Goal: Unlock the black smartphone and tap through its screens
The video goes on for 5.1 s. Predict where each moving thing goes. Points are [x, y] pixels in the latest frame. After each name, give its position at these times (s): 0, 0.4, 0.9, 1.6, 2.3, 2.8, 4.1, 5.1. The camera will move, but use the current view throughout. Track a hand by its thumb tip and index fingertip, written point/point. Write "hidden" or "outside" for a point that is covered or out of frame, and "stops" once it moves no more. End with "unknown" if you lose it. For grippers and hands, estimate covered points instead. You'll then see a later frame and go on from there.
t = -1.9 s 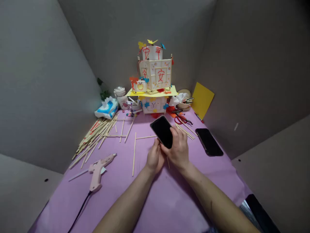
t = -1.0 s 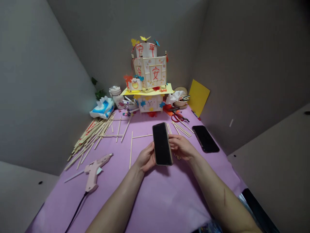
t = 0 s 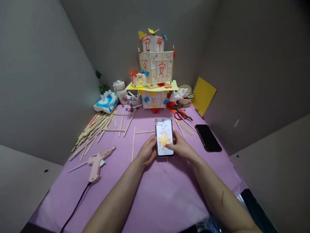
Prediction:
black smartphone: [165, 137] [164, 136] [166, 139] [162, 137] hidden hidden [158, 140] [156, 139]
right hand: [167, 143]/[168, 131] [176, 130]/[177, 127] [170, 138]/[174, 127] [171, 133]/[169, 134] [177, 129]/[172, 132] [170, 133]/[167, 135] [160, 145]/[162, 136] [163, 150]/[160, 134]

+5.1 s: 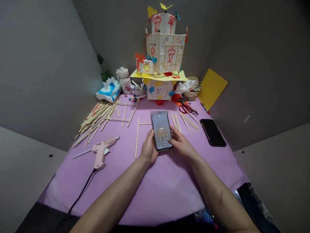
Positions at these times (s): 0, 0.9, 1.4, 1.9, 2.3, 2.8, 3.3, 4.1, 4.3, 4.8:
right hand: [169, 142]/[166, 125] [166, 137]/[167, 128] [173, 132]/[171, 127] [174, 133]/[172, 127] [176, 134]/[172, 129] [170, 141]/[164, 136] [174, 137]/[171, 131] [171, 136]/[170, 126] stops

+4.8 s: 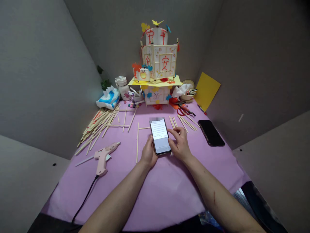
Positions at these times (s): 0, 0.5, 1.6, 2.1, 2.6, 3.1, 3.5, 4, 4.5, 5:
right hand: [169, 139]/[167, 130] [167, 140]/[165, 130] [174, 138]/[169, 135] [173, 137]/[169, 135] [173, 138]/[168, 136] [173, 138]/[169, 136] [172, 139]/[168, 137] [172, 139]/[166, 131] [168, 146]/[162, 145] [173, 142]/[167, 140]

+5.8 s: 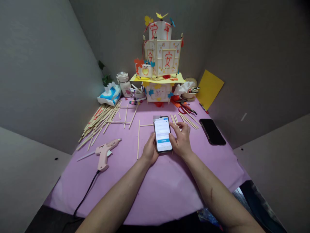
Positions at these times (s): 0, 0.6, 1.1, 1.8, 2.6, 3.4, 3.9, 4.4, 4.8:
right hand: [170, 134]/[169, 124] [170, 134]/[169, 125] [170, 135]/[169, 125] [171, 135]/[167, 129] stops

